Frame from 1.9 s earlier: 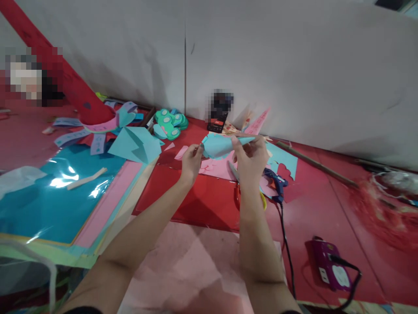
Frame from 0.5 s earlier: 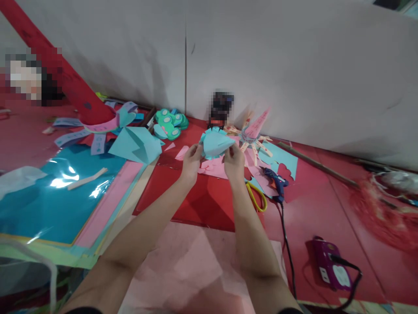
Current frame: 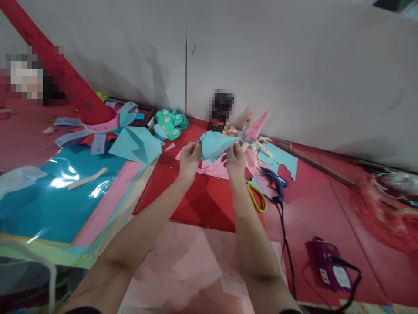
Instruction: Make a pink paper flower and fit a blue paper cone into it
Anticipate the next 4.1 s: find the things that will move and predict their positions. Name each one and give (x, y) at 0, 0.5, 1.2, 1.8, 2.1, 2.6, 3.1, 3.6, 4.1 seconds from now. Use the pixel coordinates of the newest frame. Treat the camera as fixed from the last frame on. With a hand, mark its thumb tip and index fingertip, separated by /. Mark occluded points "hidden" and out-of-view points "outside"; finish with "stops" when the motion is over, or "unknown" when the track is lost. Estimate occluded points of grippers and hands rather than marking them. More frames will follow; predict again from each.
light blue paper cone: (216, 145) (212, 141) (212, 142) (210, 148) (210, 148) (212, 154) (212, 162) (205, 155) (214, 159)
left hand: (201, 140)/(200, 152) (196, 140)/(196, 150) (196, 138)/(196, 148) (198, 137)/(195, 148) (197, 136)/(195, 148) (201, 141)/(198, 150) (210, 145)/(204, 153) (202, 142)/(200, 148) (209, 144)/(201, 154)
right hand: (228, 141)/(225, 150) (221, 146)/(217, 156) (221, 146)/(219, 155) (221, 144)/(221, 154) (221, 143)/(222, 155) (222, 143)/(221, 153) (219, 146)/(221, 155) (215, 150)/(215, 155) (221, 148)/(219, 153)

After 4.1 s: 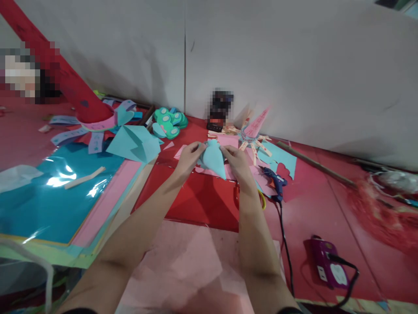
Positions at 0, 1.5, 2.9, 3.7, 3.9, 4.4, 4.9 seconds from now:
light blue paper cone: (214, 158) (227, 140) (200, 198) (200, 198) (200, 198) (197, 199) (203, 196)
pink paper flower ring: hidden (199, 159) (220, 160) (201, 202) (199, 201) (199, 204) (205, 203)
left hand: (208, 143)/(200, 153) (191, 155)/(189, 150) (206, 154)/(202, 153) (190, 176)/(197, 171) (182, 181)/(193, 173) (187, 206)/(193, 189) (192, 204)/(199, 186)
right hand: (220, 146)/(218, 152) (241, 139)/(238, 145) (231, 168)/(225, 165) (224, 196)/(214, 190) (218, 202)/(209, 195) (215, 213)/(207, 203) (221, 210)/(212, 208)

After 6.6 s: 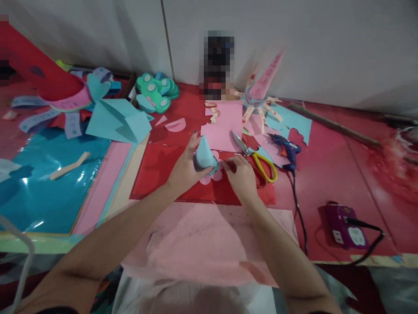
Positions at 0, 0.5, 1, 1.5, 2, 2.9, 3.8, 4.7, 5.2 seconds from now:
scissors with yellow and red handles: (253, 157) (253, 157) (253, 157) (253, 157) (253, 157) (253, 157) (249, 153) (233, 141) (233, 142)
left hand: (211, 168)/(200, 134) (209, 170)/(204, 137) (183, 151)/(189, 133) (203, 175)/(198, 147) (203, 176)/(199, 150) (204, 175)/(200, 145) (204, 175)/(197, 146) stops
right hand: (223, 162)/(225, 165) (221, 163)/(220, 163) (218, 168)/(218, 167) (216, 170)/(217, 169) (219, 172)/(218, 170) (223, 166)/(217, 159) (255, 171)/(255, 153) (246, 131)/(245, 130) (249, 129)/(248, 130)

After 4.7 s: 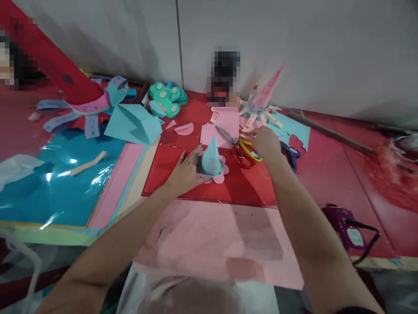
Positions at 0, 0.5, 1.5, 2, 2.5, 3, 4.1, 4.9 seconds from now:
pinkish-red pen: hidden hidden (232, 170) (230, 166) (256, 163) (234, 173) (233, 173) (231, 170)
left hand: (211, 177)/(205, 146) (211, 177)/(204, 146) (209, 171)/(211, 177) (214, 175)/(208, 184) (213, 174)/(206, 181) (215, 178)/(208, 184) (212, 178)/(205, 184) (212, 176)/(208, 179)
right hand: (250, 135)/(249, 135) (253, 134)/(252, 135) (235, 168)/(235, 161) (216, 170)/(222, 170) (261, 160)/(248, 164) (235, 160)/(221, 175) (225, 164)/(220, 172) (225, 164)/(225, 173)

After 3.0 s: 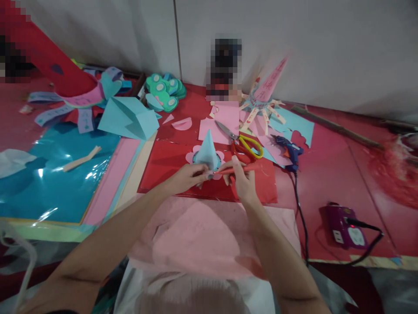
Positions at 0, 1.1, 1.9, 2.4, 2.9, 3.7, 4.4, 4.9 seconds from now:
pinkish-red pen: (232, 170) (230, 170) (228, 166) (244, 151) (223, 141) stops
left hand: (212, 175)/(205, 182) (209, 175)/(202, 181) (210, 173)/(205, 175) (206, 171)/(205, 174) (203, 166)/(197, 169) (207, 171)/(198, 144) (208, 173)/(200, 146) (209, 176)/(200, 147)
right hand: (233, 157)/(219, 172) (222, 161)/(217, 169) (222, 161)/(223, 170) (249, 148)/(241, 148) (239, 155)/(241, 145) (240, 154)/(239, 157) (241, 153)/(239, 147) (236, 157)/(234, 153)

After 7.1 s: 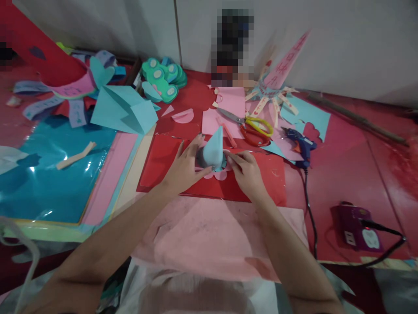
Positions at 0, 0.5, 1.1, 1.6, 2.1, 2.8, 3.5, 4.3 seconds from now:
light blue paper cone: (214, 150) (213, 147) (214, 149) (214, 150) (216, 153) (216, 152) (222, 148) (225, 160)
pink paper flower ring: (217, 167) (218, 165) (218, 165) (217, 167) (211, 163) (212, 164) (227, 168) (227, 168)
left hand: (211, 166)/(205, 136) (214, 163)/(210, 134) (214, 166)/(213, 139) (215, 167)/(214, 139) (188, 150)/(192, 138) (206, 160)/(208, 141) (226, 153)/(225, 133) (216, 157)/(226, 137)
right hand: (231, 159)/(224, 151) (234, 160)/(231, 159) (234, 159)/(231, 161) (232, 160)/(231, 162) (232, 162)/(229, 162) (230, 163)/(228, 163) (254, 150)/(252, 153) (246, 180)/(240, 166)

